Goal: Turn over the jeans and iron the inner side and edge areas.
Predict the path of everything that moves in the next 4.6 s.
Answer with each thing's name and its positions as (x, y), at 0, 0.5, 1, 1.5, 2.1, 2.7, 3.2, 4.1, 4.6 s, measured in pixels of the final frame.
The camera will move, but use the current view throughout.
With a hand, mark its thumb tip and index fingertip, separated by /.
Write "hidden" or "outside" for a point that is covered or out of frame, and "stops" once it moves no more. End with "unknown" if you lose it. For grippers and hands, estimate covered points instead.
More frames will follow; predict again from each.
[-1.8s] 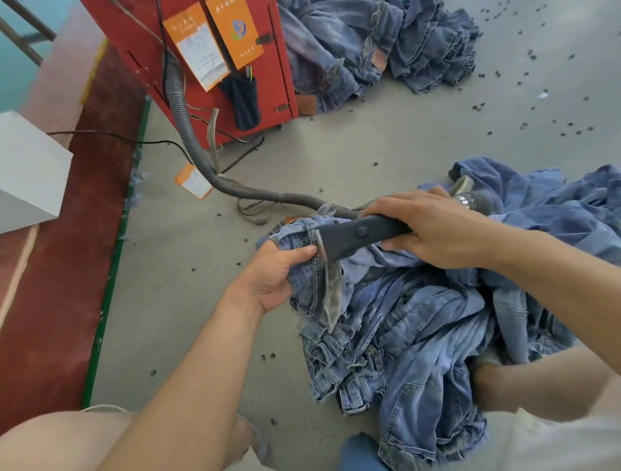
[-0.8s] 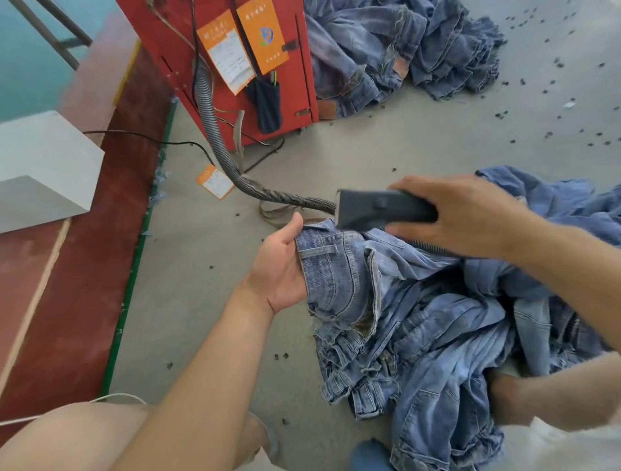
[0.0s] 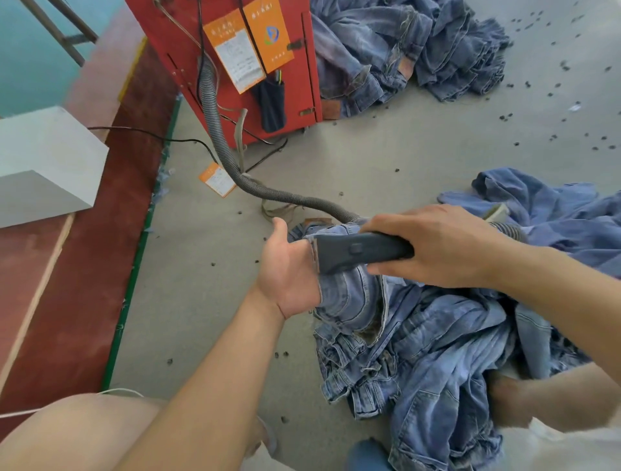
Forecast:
black handheld tool with grey hose: (359, 251) (359, 259) (363, 244) (354, 260) (406, 188) (403, 195) (396, 224) (417, 240) (422, 240)
blue denim jeans: (361, 289) (366, 299) (366, 292) (364, 296) (357, 268) (360, 269) (351, 268) (355, 250) (355, 248)
left hand: (293, 208)/(373, 235) (303, 216)/(379, 245) (310, 223)/(375, 245) (290, 222)/(364, 240) (313, 261)/(324, 263) (331, 277)/(317, 270) (338, 279)/(321, 287) (345, 270)/(335, 264) (328, 212)/(336, 217)
right hand: (371, 267)/(357, 236) (371, 277)/(355, 245) (374, 259)/(359, 233) (365, 272)/(352, 246) (412, 207)/(416, 181) (405, 216)/(418, 189) (403, 244)/(417, 220) (438, 251)/(427, 232) (439, 252)/(435, 232)

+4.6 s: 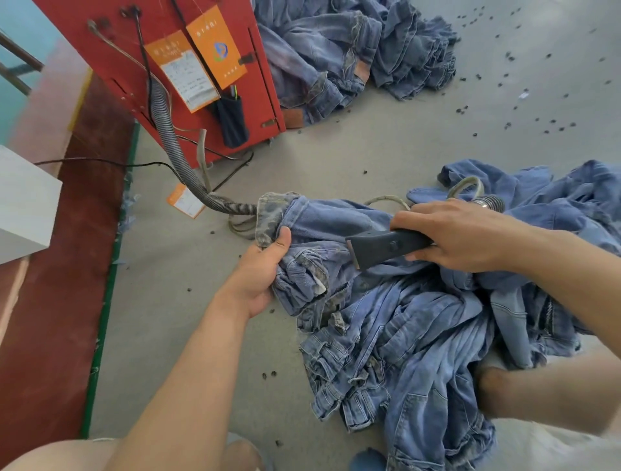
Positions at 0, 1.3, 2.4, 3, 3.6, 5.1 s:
black handheld tool with grey hose: (386, 246) (367, 243) (343, 218) (357, 224) (362, 241) (374, 227)
blue denim jeans: (323, 260) (320, 270) (326, 277) (324, 276) (320, 277) (322, 270)
left hand: (291, 228)/(301, 231) (285, 237)/(321, 244) (289, 241)/(324, 249) (284, 241)/(323, 247) (286, 245)/(324, 250) (291, 275)/(297, 269)
right hand: (405, 256)/(398, 237) (385, 249)/(372, 231) (363, 235)/(350, 213) (375, 239)/(357, 217) (378, 247)/(361, 231) (389, 230)/(375, 213)

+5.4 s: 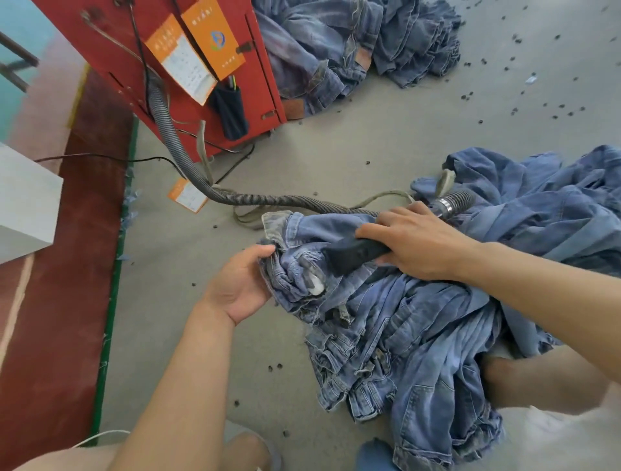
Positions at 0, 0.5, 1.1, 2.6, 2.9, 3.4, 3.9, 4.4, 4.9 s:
black handheld tool with grey hose: (359, 252) (346, 224) (338, 204) (299, 214) (328, 208) (333, 207) (368, 147) (383, 157) (384, 176)
blue denim jeans: (310, 262) (294, 262) (309, 259) (328, 270) (325, 262) (334, 259) (333, 245) (345, 242) (349, 243)
left hand: (279, 248)/(297, 240) (251, 243)/(273, 230) (253, 236)/(287, 223) (263, 222)/(316, 212) (259, 222)/(308, 207) (266, 220)/(311, 204) (315, 240)/(315, 206) (332, 204)/(328, 199) (336, 208)/(326, 195)
right hand: (371, 256)/(357, 233) (365, 235)/(344, 211) (350, 217)/(342, 195) (308, 232)/(315, 208) (337, 232)/(333, 204) (340, 229)/(341, 206) (364, 171)/(386, 149) (381, 184)/(395, 158) (386, 195)/(395, 185)

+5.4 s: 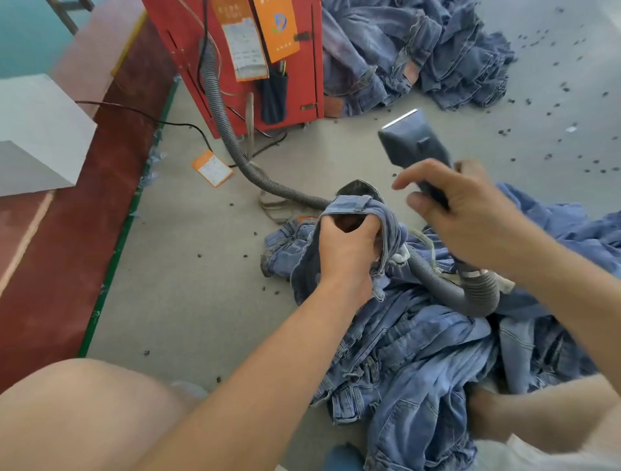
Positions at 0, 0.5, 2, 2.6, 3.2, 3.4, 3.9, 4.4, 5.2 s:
black handheld tool with grey hose: (422, 153) (401, 160) (442, 192) (422, 217) (403, 199) (435, 185) (446, 179) (418, 211) (420, 228)
blue denim jeans: (383, 243) (379, 256) (355, 259) (352, 268) (365, 278) (365, 266) (359, 269) (360, 274) (358, 274)
left hand: (382, 216)/(365, 206) (363, 203)/(357, 198) (343, 202)/(358, 214) (342, 202)/(354, 218) (342, 214)/(360, 223) (336, 213)/(357, 218) (344, 212)/(337, 217) (355, 209)/(366, 217) (349, 206)/(360, 220)
right hand: (400, 201)/(391, 184) (391, 206)/(388, 194) (446, 211)/(442, 194) (423, 232)/(424, 219) (399, 208)/(411, 209) (429, 191)/(440, 203) (444, 179)/(453, 195) (416, 218)/(427, 220) (423, 244)/(426, 227)

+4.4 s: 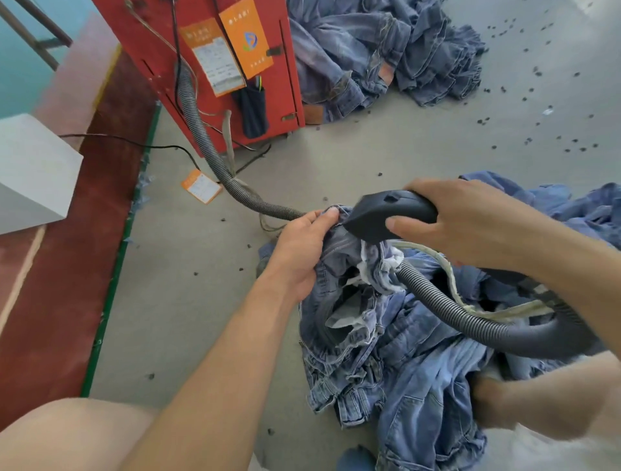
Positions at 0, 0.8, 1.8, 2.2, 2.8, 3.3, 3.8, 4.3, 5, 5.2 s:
black handheld tool with grey hose: (391, 211) (394, 227) (408, 207) (399, 206) (391, 234) (432, 163) (386, 197) (388, 185) (393, 226) (385, 203)
blue denim jeans: (347, 277) (345, 277) (345, 273) (352, 279) (358, 284) (353, 278) (355, 277) (371, 289) stops
left hand: (335, 214)/(347, 220) (329, 212)/(343, 223) (320, 219)/(335, 225) (326, 222)/(349, 229) (328, 225)/(352, 232) (326, 226)/(348, 224) (330, 217)/(358, 230) (356, 228)/(383, 236) (328, 216)/(351, 218) (334, 219)/(353, 221)
right hand: (389, 218)/(402, 218) (398, 243)/(400, 225) (412, 230)/(408, 199) (407, 227)/(394, 197) (403, 246)/(392, 223) (402, 198)/(433, 181) (386, 236)/(390, 201) (384, 221)/(391, 184) (401, 246)/(394, 223) (390, 224)/(389, 203)

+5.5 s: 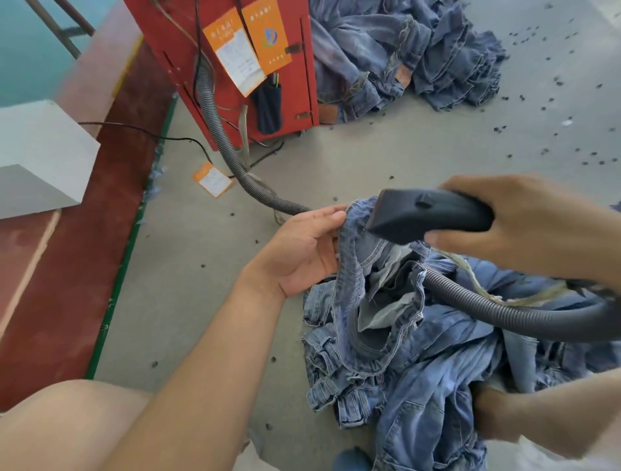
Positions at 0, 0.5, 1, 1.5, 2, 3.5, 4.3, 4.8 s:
black handheld tool with grey hose: (427, 213) (449, 165) (435, 176) (422, 197) (447, 172) (384, 204) (390, 262) (423, 216)
blue denim jeans: (378, 282) (372, 277) (372, 284) (370, 285) (368, 289) (362, 261) (337, 244) (346, 262)
left hand: (347, 219)/(366, 215) (334, 217)/(356, 212) (349, 227)/(369, 221) (350, 230)/(371, 220) (338, 249)/(366, 240) (354, 233)/(343, 206) (293, 223)/(347, 231) (350, 262)/(347, 255)
right hand: (431, 238)/(428, 218) (439, 192)/(456, 178) (429, 200)/(445, 188) (419, 218)/(435, 209) (428, 207)/(441, 210) (389, 230)/(399, 222) (405, 282)/(399, 269) (432, 240)/(437, 210)

